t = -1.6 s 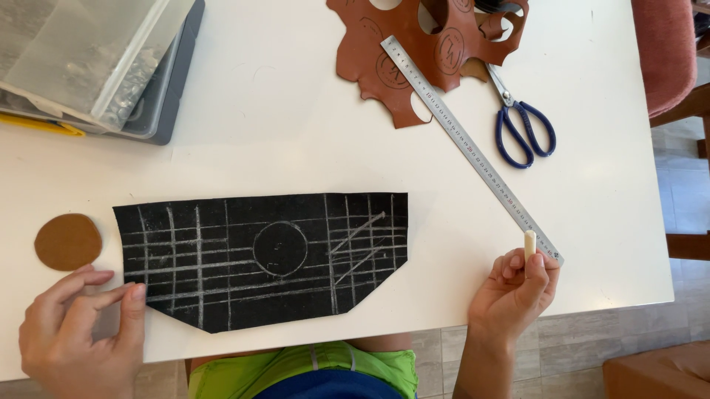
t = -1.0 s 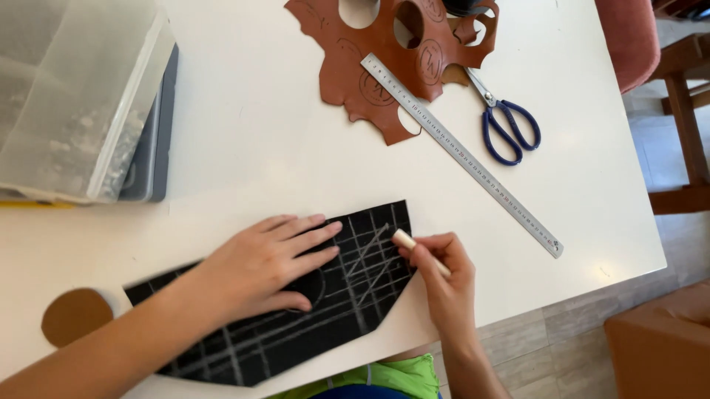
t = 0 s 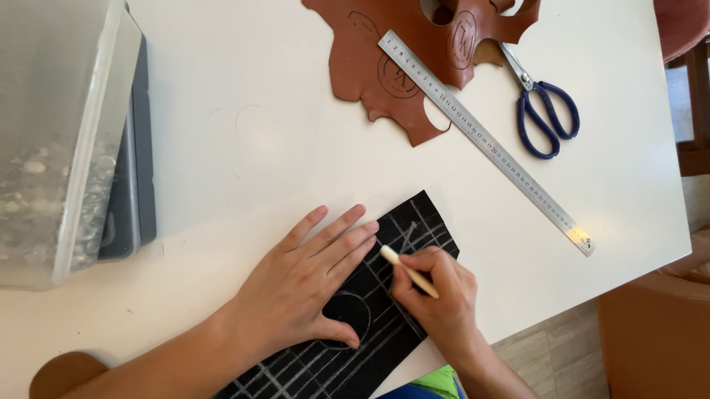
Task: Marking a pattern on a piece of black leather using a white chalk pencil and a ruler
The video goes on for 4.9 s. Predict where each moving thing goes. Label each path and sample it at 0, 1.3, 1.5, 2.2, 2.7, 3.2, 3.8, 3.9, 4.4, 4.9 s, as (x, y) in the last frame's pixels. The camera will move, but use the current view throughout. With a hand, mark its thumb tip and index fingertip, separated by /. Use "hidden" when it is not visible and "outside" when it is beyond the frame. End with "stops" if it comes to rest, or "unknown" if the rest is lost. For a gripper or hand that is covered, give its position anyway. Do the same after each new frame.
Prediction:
black leather piece with chalk lines: (331, 319) (325, 318) (325, 320) (324, 321) (327, 320) (327, 317) (329, 318) (327, 317) (308, 327) (304, 325)
white chalk pencil: (409, 272) (448, 286) (445, 256) (431, 276) (429, 305) (416, 316) (452, 278) (455, 277) (458, 292) (454, 285)
left hand: (359, 346)/(373, 234) (351, 342)/(375, 239) (349, 343)/(375, 241) (350, 342)/(380, 248) (352, 341)/(381, 248) (348, 341)/(382, 247) (350, 341)/(384, 246) (351, 341)/(386, 248) (360, 281)/(378, 260) (417, 241)/(427, 258)
right hand: (397, 264)/(406, 261) (434, 282)/(442, 278) (432, 254)/(438, 249) (416, 271)/(425, 268) (416, 298)/(422, 302) (404, 305)/(413, 305) (439, 271)/(449, 272) (444, 272)/(450, 270) (445, 290)/(452, 287) (441, 284)/(447, 278)

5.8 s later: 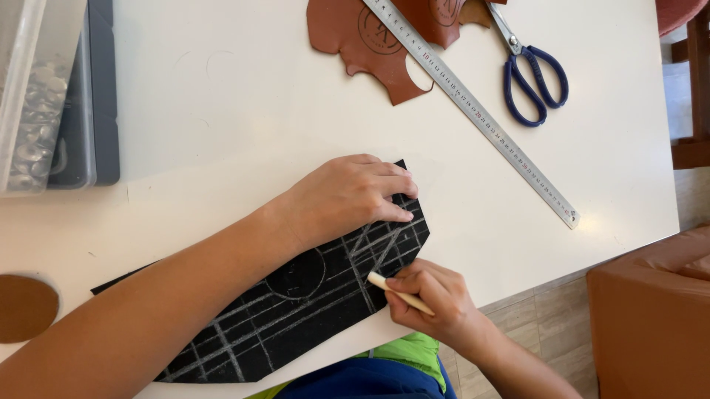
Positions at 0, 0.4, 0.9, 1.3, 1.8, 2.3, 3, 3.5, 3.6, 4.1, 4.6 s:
black leather piece with chalk lines: (277, 279) (277, 279) (279, 282) (289, 319) (281, 302) (289, 297) (299, 292) (343, 264) (353, 265) (333, 290) (327, 288)
white chalk pencil: (402, 294) (406, 285) (518, 237) (536, 237) (551, 236) (552, 233) (550, 234) (496, 278) (446, 319) (498, 267) (488, 246)
left hand: (388, 209)/(404, 219) (386, 209)/(405, 220) (401, 191)/(429, 198) (267, 245)/(277, 214) (147, 381)/(83, 340) (185, 389)/(99, 324) (191, 381)/(115, 314) (287, 365)/(209, 302) (287, 349)/(220, 297) (230, 359)/(181, 291) (216, 358)/(172, 286)
right hand: (388, 287)/(397, 285) (395, 276)/(407, 284) (517, 228)/(519, 229) (549, 244)/(545, 247) (560, 243)/(560, 253) (562, 242)/(562, 252) (560, 244)/(559, 251) (497, 284)/(506, 295) (434, 311)/(445, 311) (492, 258)/(497, 257) (483, 239)/(487, 240)

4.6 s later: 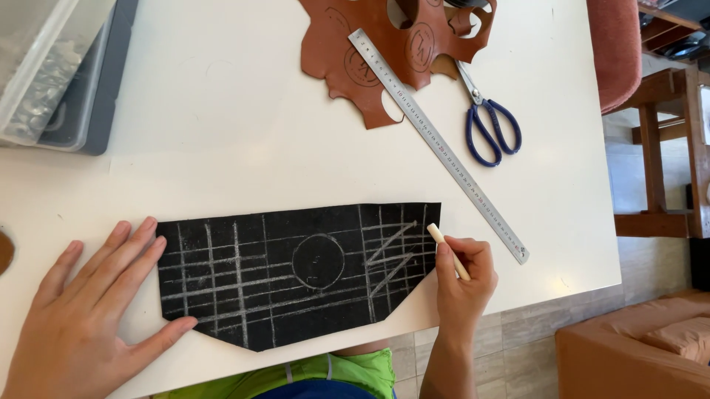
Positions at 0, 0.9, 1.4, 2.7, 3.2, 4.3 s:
black leather piece with chalk lines: (300, 270) (317, 264) (323, 262) (321, 261) (309, 262) (330, 246)
white chalk pencil: (448, 252) (427, 299) (359, 285) (349, 174) (557, 296) (380, 297)
left hand: (186, 319)/(160, 240) (230, 324)/(169, 243) (245, 304)/(210, 245) (248, 301)/(207, 240) (231, 308)/(197, 246) (290, 335)/(230, 267)
right hand: (444, 245)/(448, 246) (423, 289)/(430, 291) (346, 287)/(348, 277) (338, 173)/(343, 163) (555, 303)/(557, 314) (372, 293)/(373, 288)

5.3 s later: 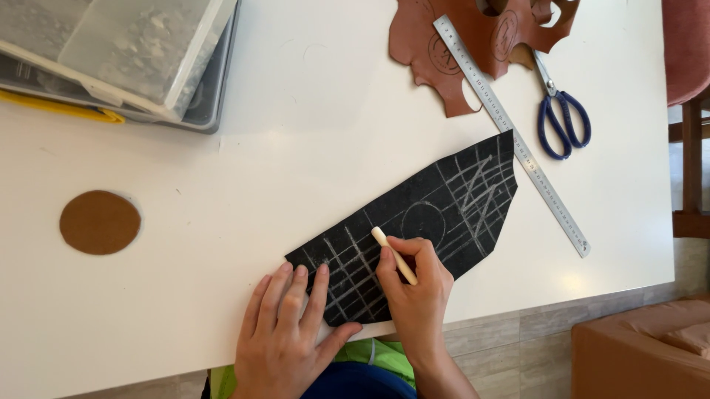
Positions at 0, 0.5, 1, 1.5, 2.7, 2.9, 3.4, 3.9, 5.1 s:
black leather piece with chalk lines: (408, 233) (410, 233) (409, 232) (410, 233) (382, 246) (379, 250) (373, 254) (372, 253) (384, 243)
white chalk pencil: (394, 255) (372, 274) (358, 282) (396, 256) (458, 264) (469, 265) (485, 268) (493, 264) (315, 199)
left hand: (362, 324)/(324, 269) (367, 322)/(326, 272) (368, 320)/(327, 274) (365, 318)/(326, 275) (294, 300)/(323, 261) (322, 294)/(331, 262) (307, 301)/(336, 263) (308, 302)/(339, 263) (333, 303)/(354, 256)
right hand: (386, 249)/(387, 247) (362, 262)/(368, 264) (348, 274)/(355, 276) (387, 252)/(392, 246) (449, 260)/(450, 258) (461, 260)/(458, 256) (485, 261)/(479, 261) (491, 260)/(488, 259) (303, 213)/(296, 211)

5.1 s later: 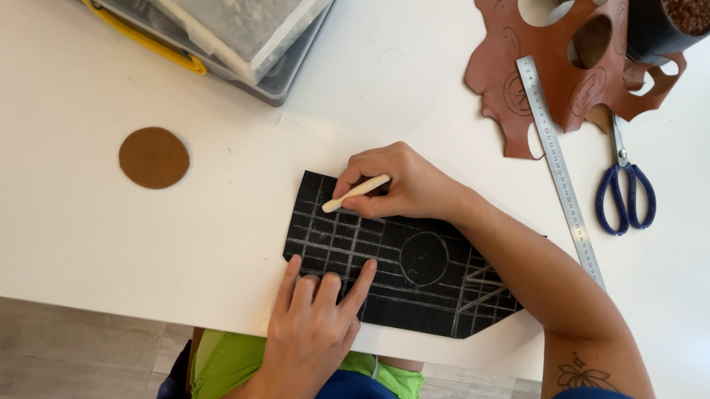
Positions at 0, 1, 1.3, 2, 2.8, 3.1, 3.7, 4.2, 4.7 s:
white chalk pencil: (356, 193) (388, 228) (394, 236) (361, 192) (395, 235) (428, 215) (559, 366) (477, 331) (463, 342)
left hand: (341, 302)/(375, 262) (339, 298)/(377, 259) (336, 293)/(381, 262) (348, 291)/(383, 265) (342, 293)/(381, 262) (345, 294)/(382, 263) (331, 326)/(329, 306) (327, 349)/(317, 301) (331, 355)/(321, 304)
right hand: (341, 203)/(335, 199) (378, 243)/(371, 241) (384, 250)/(379, 251) (347, 202)/(339, 197) (385, 248)/(379, 251) (415, 234)/(405, 230) (544, 349)/(552, 343) (469, 318)/(472, 315) (456, 327)/(461, 324)

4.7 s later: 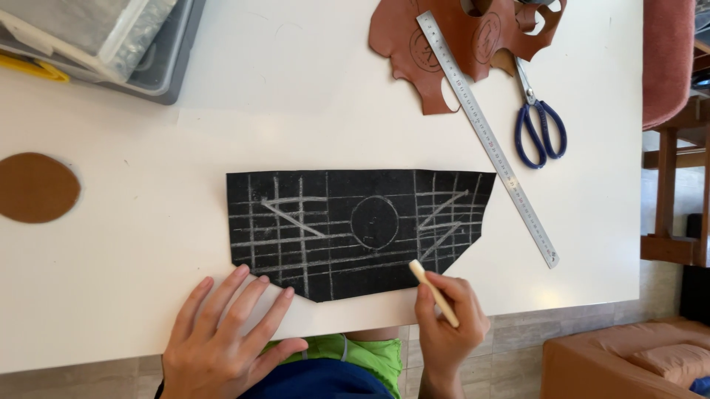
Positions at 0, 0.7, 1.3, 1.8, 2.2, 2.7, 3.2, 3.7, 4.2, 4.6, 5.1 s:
black leather piece with chalk lines: (358, 231) (367, 233) (359, 233) (359, 233) (357, 232) (350, 235) (364, 225) (370, 222) (372, 219) stops
white chalk pencil: (434, 293) (321, 272) (445, 298) (456, 297) (548, 278) (549, 275) (385, 230) (316, 207) (306, 209) (305, 205) (324, 214)
left hand: (310, 338)/(289, 291) (317, 346)/(296, 288) (324, 361)/(289, 290) (347, 349)/(318, 277) (347, 349)/(315, 279) (324, 318)/(313, 280) (338, 325)/(321, 272) (334, 332)/(329, 268) (337, 328)/(331, 268) (342, 323)/(334, 267) (346, 327)/(333, 271)
right hand: (425, 281)/(429, 277) (308, 265)/(311, 257) (437, 284)/(440, 283) (447, 289)/(450, 282) (548, 270)/(544, 263) (551, 268)/(543, 262) (370, 243)/(359, 232) (303, 219)/(296, 216) (293, 222)/(286, 216) (294, 216)/(284, 213) (313, 228)/(304, 227)

